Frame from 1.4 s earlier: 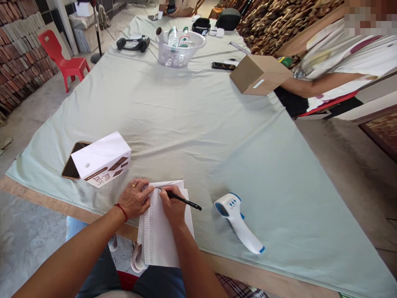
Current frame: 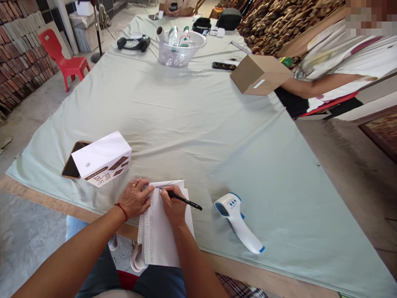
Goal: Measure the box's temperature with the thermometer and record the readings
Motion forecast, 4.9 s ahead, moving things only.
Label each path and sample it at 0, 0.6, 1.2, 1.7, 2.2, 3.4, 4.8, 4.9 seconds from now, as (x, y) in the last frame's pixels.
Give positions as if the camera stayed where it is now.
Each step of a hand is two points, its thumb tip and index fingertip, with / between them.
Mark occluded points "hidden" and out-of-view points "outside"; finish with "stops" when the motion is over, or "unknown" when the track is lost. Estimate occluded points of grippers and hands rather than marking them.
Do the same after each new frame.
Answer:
white Super Meal box: (103, 160) (103, 160) (102, 159) (111, 164) (119, 170) (117, 171) (107, 157) (107, 158)
white and blue infrared thermometer: (238, 222) (238, 222) (225, 208) (201, 225) (138, 200) (130, 187) (208, 211) (210, 207)
left hand: (149, 198)/(155, 189) (147, 197)/(153, 188) (103, 188)/(88, 181) (106, 179)/(100, 168) (112, 186)/(109, 176) (111, 188)/(109, 176) (105, 176)/(96, 172) (105, 176)/(97, 171)
right hand: (164, 190)/(164, 194) (183, 192)/(177, 180) (219, 211)/(229, 202) (196, 216)/(184, 205) (132, 202)/(136, 212) (122, 188)/(125, 196) (200, 214)/(197, 209) (203, 210)/(204, 205)

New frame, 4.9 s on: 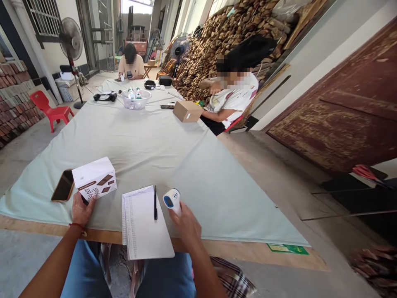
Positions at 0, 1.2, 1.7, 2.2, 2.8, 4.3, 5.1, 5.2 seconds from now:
white and blue infrared thermometer: (174, 203) (190, 211) stops
black pen: (156, 203) (167, 206) (153, 201) stops
right hand: (171, 207)/(173, 205) (153, 191)/(149, 189) (140, 200)/(140, 200) stops

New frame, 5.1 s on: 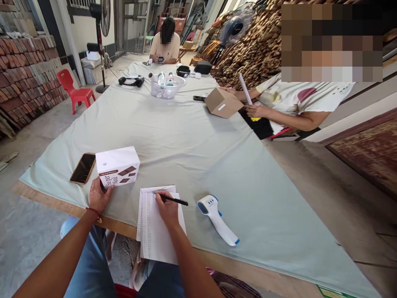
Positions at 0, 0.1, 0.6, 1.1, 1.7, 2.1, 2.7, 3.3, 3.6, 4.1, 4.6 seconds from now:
white Super Meal box: (118, 166) (118, 166) (118, 166) (118, 166) (118, 166) (118, 166) (119, 169) (120, 172) stops
white and blue infrared thermometer: (216, 219) (216, 219) (216, 219) (216, 219) (216, 219) (216, 219) (216, 219) (216, 219) (210, 210) (214, 214) (202, 201)
black pen: (171, 199) (170, 199) (171, 199) (171, 199) (171, 199) (171, 199) (173, 208) (166, 204) stops
right hand: (158, 194)/(156, 194) (157, 194)/(155, 194) (157, 195)/(156, 195) (158, 194)/(156, 195) (158, 195)/(156, 195) (159, 195)/(157, 195) (168, 191)/(165, 186) (188, 202)/(185, 189) (204, 212)/(213, 207) (208, 217)/(213, 214) (186, 211)/(192, 204)

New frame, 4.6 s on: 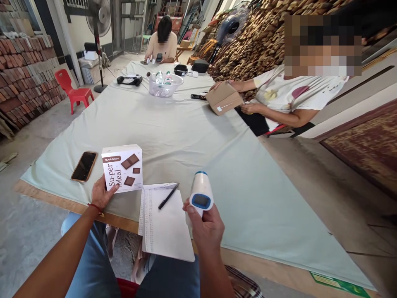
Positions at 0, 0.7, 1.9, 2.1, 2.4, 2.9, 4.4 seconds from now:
white and blue infrared thermometer: (201, 195) (174, 202) (136, 195) (131, 196) (131, 191) (132, 190) (230, 216)
right hand: (186, 205)/(192, 198) (163, 211)/(163, 214) (132, 205)/(132, 206) (129, 203)/(129, 200) (128, 200)/(126, 201) (127, 198)/(126, 201) (178, 189)/(174, 192)

